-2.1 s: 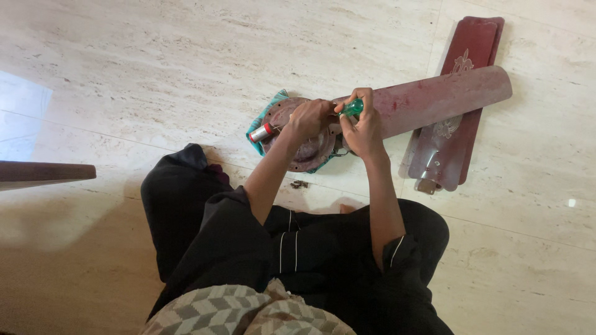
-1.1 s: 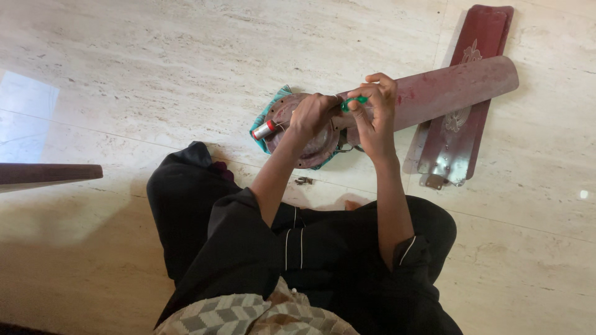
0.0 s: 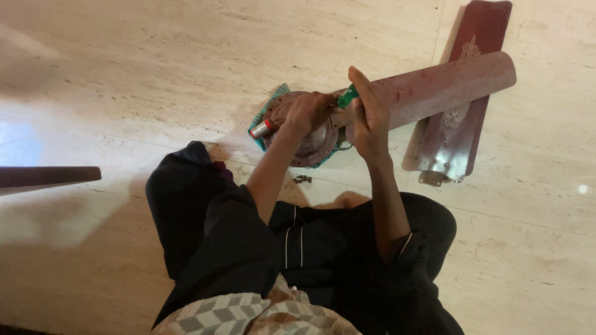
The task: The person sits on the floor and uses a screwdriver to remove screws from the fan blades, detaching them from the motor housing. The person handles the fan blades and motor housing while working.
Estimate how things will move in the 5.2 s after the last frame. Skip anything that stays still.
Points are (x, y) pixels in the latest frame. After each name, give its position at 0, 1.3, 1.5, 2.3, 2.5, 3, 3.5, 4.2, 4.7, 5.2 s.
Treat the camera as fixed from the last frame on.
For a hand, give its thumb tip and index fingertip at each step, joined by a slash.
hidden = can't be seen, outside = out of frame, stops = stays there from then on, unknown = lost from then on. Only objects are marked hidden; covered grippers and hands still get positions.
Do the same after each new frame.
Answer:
left hand: (336, 107)/(337, 103) (337, 110)/(337, 104) (338, 111)/(339, 104) (334, 108)/(334, 106) (334, 109)/(332, 105) (328, 110)/(331, 110) (332, 112)/(333, 107) (323, 113)/(331, 113) (319, 113)/(321, 112) (320, 114)/(322, 112)
right hand: (350, 97)/(350, 78) (341, 104)/(350, 85) (345, 98)/(348, 88) (355, 100)/(352, 83) (329, 115)/(345, 97) (346, 106)/(342, 90) (341, 105)/(342, 92) (353, 104)/(351, 88) (355, 102)/(355, 86) (364, 98)/(361, 82)

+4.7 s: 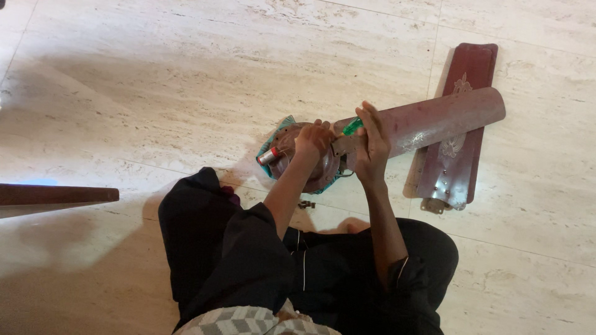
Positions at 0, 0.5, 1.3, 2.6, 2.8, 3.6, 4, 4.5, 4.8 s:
green-handled screwdriver: (349, 128) (350, 128) (351, 130) (352, 128) (353, 133) (377, 138) (381, 166) (384, 187) (406, 185)
dusty maroon fan blade: (421, 123) (421, 123) (421, 123) (421, 123) (421, 123) (421, 123) (409, 122) (417, 126) (432, 116)
left hand: (324, 140)/(326, 139) (325, 141)/(327, 139) (326, 143)/(326, 139) (324, 142)/(329, 140) (323, 141)/(327, 139) (331, 137)/(329, 137) (336, 147)/(331, 142) (299, 209)/(300, 204) (300, 209)/(303, 201)
right hand: (357, 129)/(356, 115) (365, 126)/(362, 111) (347, 131)/(356, 117) (362, 127)/(363, 115) (351, 126)/(357, 119) (398, 132)/(390, 127) (375, 148)/(386, 167) (375, 151)/(376, 156) (428, 137)/(426, 142)

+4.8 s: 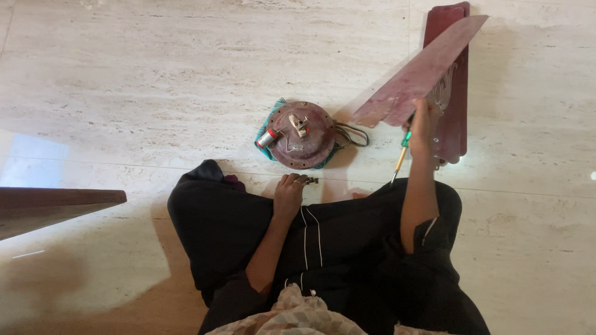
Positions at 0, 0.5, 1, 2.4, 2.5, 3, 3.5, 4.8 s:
green-handled screwdriver: (403, 149) (466, 136) (472, 157) (463, 155) (452, 155) (394, 153) (385, 157) (360, 166)
dusty maroon fan blade: (419, 74) (502, 63) (441, 76) (457, 71) (459, 68) (413, 72) (392, 74) (401, 89)
teal cloth with straps: (265, 126) (265, 126) (265, 126) (265, 126) (265, 126) (265, 126) (279, 126) (281, 156)
left hand: (304, 185)/(306, 176) (306, 181)/(304, 171) (307, 180)/(305, 173) (318, 185)/(289, 155) (317, 185)/(289, 155) (315, 185)/(289, 156) (313, 184)/(295, 157) (324, 183)/(319, 168)
right hand: (419, 99)/(417, 104) (480, 104)/(485, 115) (428, 122)/(432, 123) (442, 110)/(446, 115) (446, 105)/(447, 112) (413, 107)/(407, 119) (396, 112)/(395, 128) (374, 132)/(372, 133)

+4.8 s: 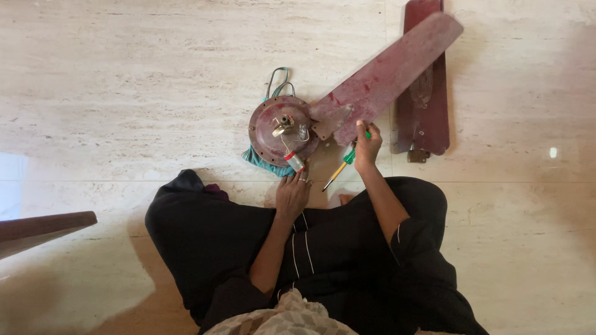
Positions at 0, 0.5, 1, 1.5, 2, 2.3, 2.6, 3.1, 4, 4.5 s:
green-handled screwdriver: (347, 160) (342, 167) (337, 180) (330, 187) (328, 194) (330, 191) (329, 190) (328, 192) stops
dusty maroon fan blade: (386, 76) (427, 117) (426, 143) (417, 165) stops
teal cloth with straps: (264, 163) (266, 147) stops
left hand: (312, 182)/(306, 166) (308, 181)/(303, 160) (307, 180)/(302, 158) (305, 180)/(300, 159) (302, 179)/(301, 163) (297, 179)/(301, 170) (297, 178)/(300, 168) (304, 180)/(303, 171) (324, 147)/(324, 139) (316, 140)/(314, 138)
right hand: (360, 123)/(358, 124) (352, 129)/(354, 131) (347, 145)/(353, 146) (350, 153)/(354, 156) (340, 161)/(345, 164) (342, 159)/(345, 163) (342, 157)/(345, 162) (341, 158)/(346, 164) (338, 159)/(342, 164) (337, 160)/(340, 167)

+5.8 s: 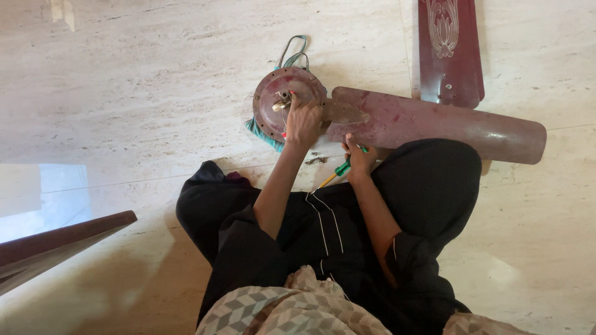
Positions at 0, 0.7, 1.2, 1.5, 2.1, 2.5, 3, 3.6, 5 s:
green-handled screwdriver: (339, 171) (337, 170) (334, 166) (354, 111) (351, 112) (341, 117) (335, 117) (321, 104) (323, 107)
dusty maroon fan blade: (435, 124) (419, 130) (403, 135) stops
right hand: (347, 135)/(354, 141) (346, 135)/(352, 144) (343, 153)/(348, 137) (360, 100)/(365, 89) (348, 116)/(366, 104) (338, 121)/(354, 111) (337, 121)/(349, 114) (320, 107)/(321, 90) (320, 104)/(317, 92)

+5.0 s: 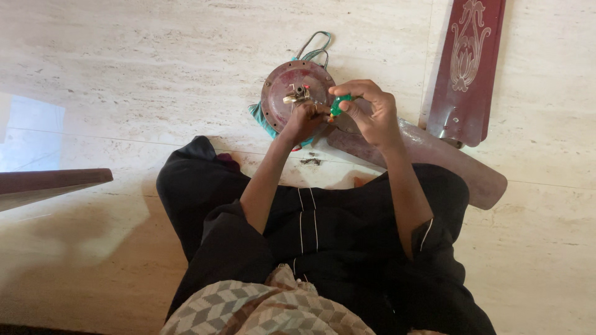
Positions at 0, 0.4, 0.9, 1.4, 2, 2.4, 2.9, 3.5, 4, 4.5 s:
right hand: (337, 103)/(337, 90) (336, 109)/(349, 96) (319, 118)/(330, 99) (330, 112)/(351, 100) (326, 117)/(335, 101) (336, 111)/(337, 101) (329, 117)/(327, 99) (330, 124)/(327, 100) (321, 121)/(326, 95) (329, 110)/(329, 100)

